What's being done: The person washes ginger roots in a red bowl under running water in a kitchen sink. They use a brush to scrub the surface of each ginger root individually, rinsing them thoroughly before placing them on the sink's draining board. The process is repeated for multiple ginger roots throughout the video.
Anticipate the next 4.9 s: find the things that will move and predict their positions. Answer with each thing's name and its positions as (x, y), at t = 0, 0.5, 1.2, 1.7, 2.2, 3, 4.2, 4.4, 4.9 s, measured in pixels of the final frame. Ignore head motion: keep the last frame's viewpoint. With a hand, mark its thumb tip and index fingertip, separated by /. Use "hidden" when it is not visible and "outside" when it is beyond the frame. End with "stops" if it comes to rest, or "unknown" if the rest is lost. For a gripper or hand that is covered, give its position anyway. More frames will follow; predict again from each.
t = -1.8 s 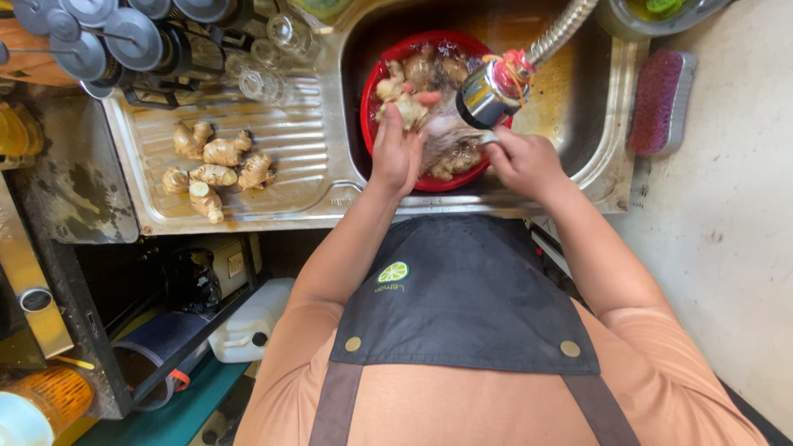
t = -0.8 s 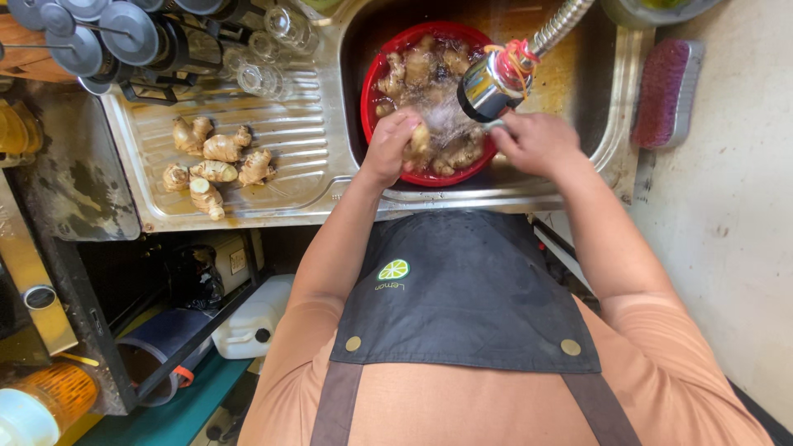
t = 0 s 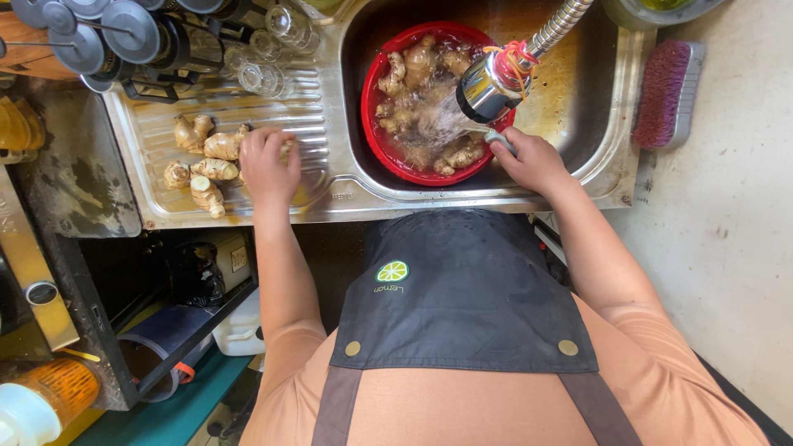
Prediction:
white-bristled scrub brush with handle: (492, 136) (501, 202) (528, 158) (490, 122) (472, 132) (496, 89) (461, 131) (503, 116) (466, 133)
branched ginger root: (283, 149) (260, 151) stops
small knobby ginger root: hidden hidden (400, 100) (412, 118) (425, 114) (422, 125) (427, 128) (413, 126) (420, 136)
left hand: (300, 144)/(293, 138) (390, 131)/(390, 108) (404, 120)/(401, 87) (397, 106)/(418, 101) (421, 115)/(429, 112) (419, 131)/(427, 112) (431, 139)/(438, 114) (418, 139)/(422, 114) (435, 141)/(440, 129)
right hand: (492, 148)/(500, 144) (497, 236)/(482, 220) (505, 190)/(514, 191) (492, 137)/(500, 144) (482, 144)/(485, 142) (494, 111)/(495, 121) (479, 145)/(482, 136) (501, 132)/(512, 137) (478, 146)/(487, 147)

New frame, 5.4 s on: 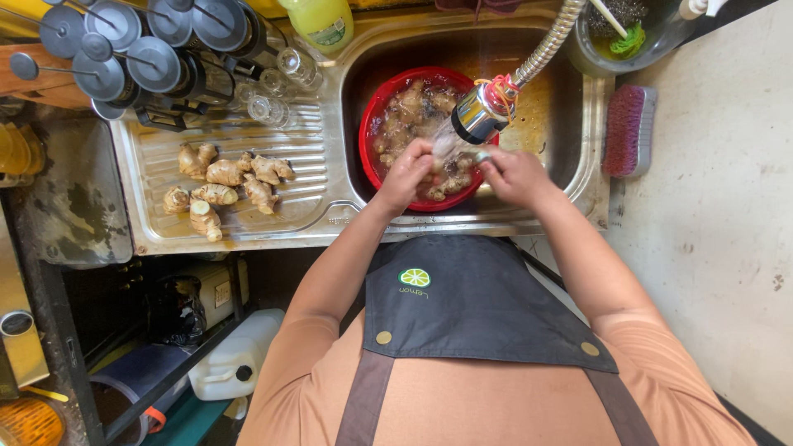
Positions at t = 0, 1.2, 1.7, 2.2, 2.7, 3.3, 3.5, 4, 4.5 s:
white-bristled scrub brush with handle: (477, 155) (473, 156) (486, 150) (467, 157) (456, 164) (477, 114) (453, 144) (492, 153) (468, 167)
small knobby ginger root: (431, 161) (429, 154) (419, 146) (421, 140) (428, 139) (446, 149) (441, 154) (429, 155) (433, 160)
left hand: (428, 156)/(435, 156) (421, 139)/(437, 144) (412, 137)/(421, 136) (408, 133)/(424, 132) (411, 131)/(428, 132) (440, 158)/(437, 144) (444, 163)/(446, 156) (441, 169)/(428, 137) (443, 180)/(434, 141)
right hand: (484, 162)/(488, 163) (482, 171)/(486, 171) (492, 165)/(498, 167) (476, 171)/(481, 176) (468, 176)/(474, 175) (461, 153)/(462, 135) (456, 165)/(454, 139) (501, 165)/(502, 168) (479, 178)/(487, 177)

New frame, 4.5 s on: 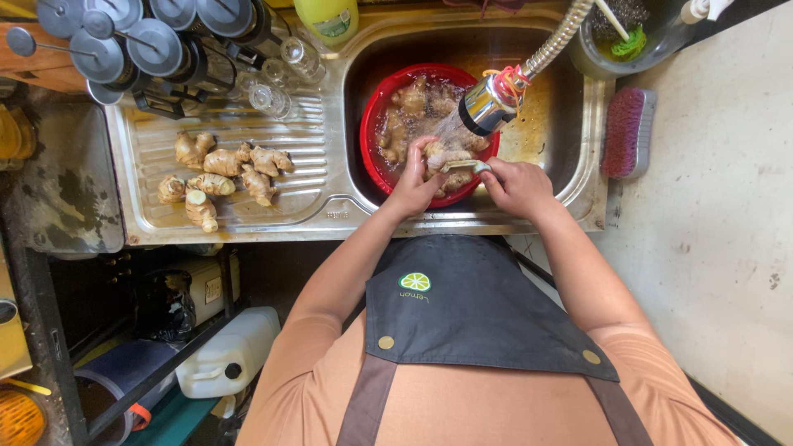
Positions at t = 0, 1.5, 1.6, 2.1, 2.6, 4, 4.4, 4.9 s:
white-bristled scrub brush with handle: (471, 164) (460, 154) (468, 151) (477, 152) (503, 139) (479, 157) (484, 142) (471, 99)
small knobby ginger root: (435, 155) (441, 139) (440, 141) (427, 149) (434, 153) (446, 155) (440, 128) (449, 145)
left hand: (444, 176)/(437, 136) (423, 126)/(443, 138) (420, 130)/(443, 140) (416, 129)/(445, 129) (437, 155)/(442, 139) (461, 175)/(447, 138) (433, 131)/(444, 115) (447, 155)/(452, 135)
right hand: (482, 175)/(490, 175) (478, 164)/(480, 165) (478, 163)/(484, 165) (490, 160)/(495, 165) (506, 152)/(509, 159) (490, 169)/(499, 178) (482, 151)/(472, 150) (469, 137)/(470, 136)

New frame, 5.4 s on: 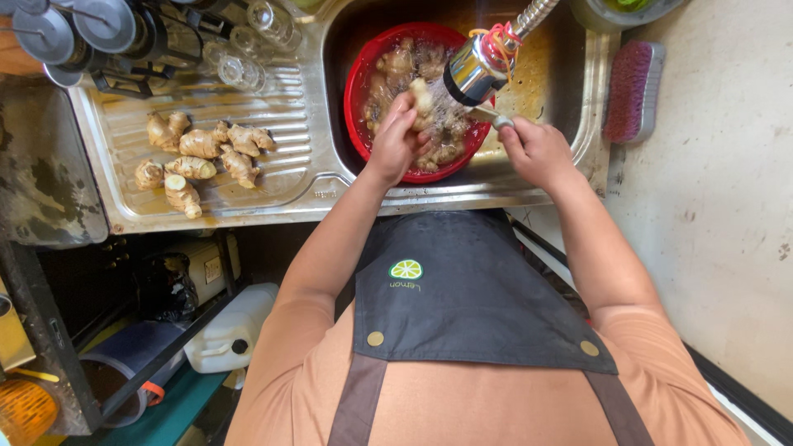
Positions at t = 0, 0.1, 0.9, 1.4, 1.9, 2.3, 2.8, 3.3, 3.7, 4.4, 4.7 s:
white-bristled scrub brush with handle: (492, 118) (463, 125) (473, 120) (457, 126) (456, 121) (455, 128) (473, 121) (497, 101) (485, 100) (438, 55) (434, 56)
small knobby ginger root: (421, 102) (426, 111) (421, 103) (421, 118) (421, 113) (420, 118) (399, 125) (402, 97) (217, 158) (232, 199) (232, 199)
left hand: (413, 111)/(423, 96) (425, 111)/(435, 106) (398, 101)/(427, 106) (403, 104)/(434, 116) (406, 98)/(425, 100) (400, 97)/(418, 106) (386, 97)/(413, 114) (409, 102)/(411, 80) (231, 159)/(228, 138) (320, 143)/(321, 129) (405, 132)/(404, 106)
right hand: (499, 129)/(500, 135) (480, 137)/(482, 139) (478, 135)/(481, 142) (472, 140)/(477, 142) (467, 133)/(475, 136) (466, 138)/(474, 144) (484, 133)/(496, 139) (493, 121)/(484, 128) (475, 117)/(481, 101) (450, 81)/(457, 71) (445, 95)/(459, 76)

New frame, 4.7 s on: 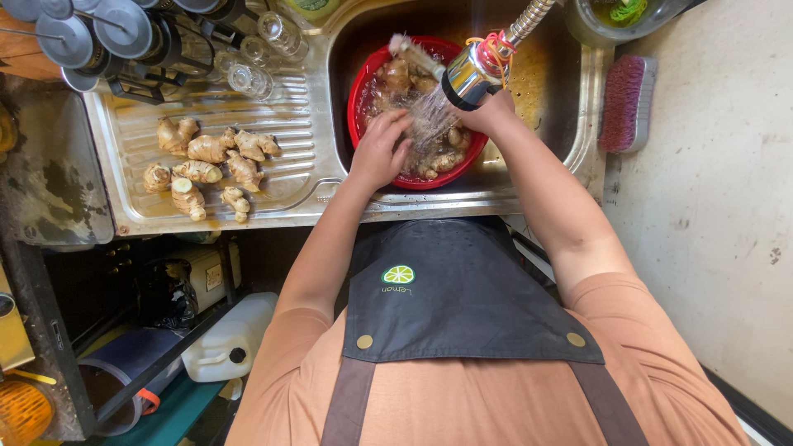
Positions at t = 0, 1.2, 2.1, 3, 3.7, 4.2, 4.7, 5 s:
white-bristled scrub brush with handle: (436, 69) (442, 118) (430, 142) (484, 119) (478, 120) (485, 127) (448, 130) (476, 132)
thick ginger root with cut end: hidden (421, 105) (403, 109) (414, 117) (409, 126) (414, 115) (409, 97) (405, 100)
left hand: (407, 141)/(407, 116) (410, 100)/(413, 81) (387, 97)/(394, 81) (397, 100)/(422, 99) (399, 103)/(418, 101) (397, 88)/(421, 86) (391, 92)/(418, 89) (385, 88)/(407, 84)
right hand: (447, 107)/(460, 89) (446, 139)/(437, 105) (443, 160)/(430, 126) (493, 133)/(487, 110) (491, 134)/(481, 111) (492, 143)/(483, 116) (467, 147)/(458, 122) (485, 145)/(477, 120)

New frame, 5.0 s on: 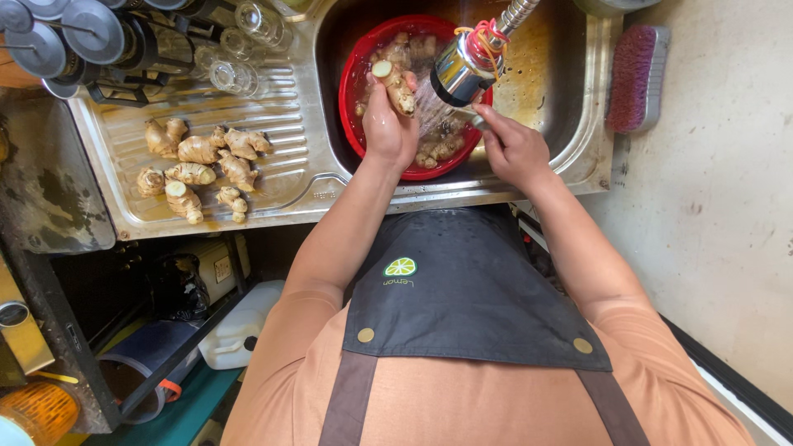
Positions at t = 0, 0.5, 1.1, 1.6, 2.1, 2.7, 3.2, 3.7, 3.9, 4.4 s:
white-bristled scrub brush with handle: (471, 118) (442, 122) (473, 109) (429, 130) (433, 134) (456, 124) (450, 118) (471, 121) (463, 119) (449, 132)
thick ginger root with cut end: (395, 87) (416, 100) (416, 115) (397, 93) (386, 95) (394, 100) (406, 94) (398, 104) (409, 94) (423, 108)
left hand: (374, 75)/(397, 69) (415, 97)/(425, 73) (393, 95)/(427, 90) (373, 82)/(404, 78) (355, 73)/(386, 61) (366, 78)/(405, 80) (388, 81)/(411, 87) (380, 84)/(407, 80) (400, 85)/(419, 83) (406, 95)/(431, 94)
right hand: (482, 130)/(471, 104) (475, 133)/(462, 111) (483, 126)/(471, 103) (454, 148)/(442, 118) (450, 153)/(439, 123) (472, 139)/(460, 118) (475, 128)/(468, 106) (486, 136)/(472, 112) (483, 136)/(467, 113) (477, 138)/(461, 122)

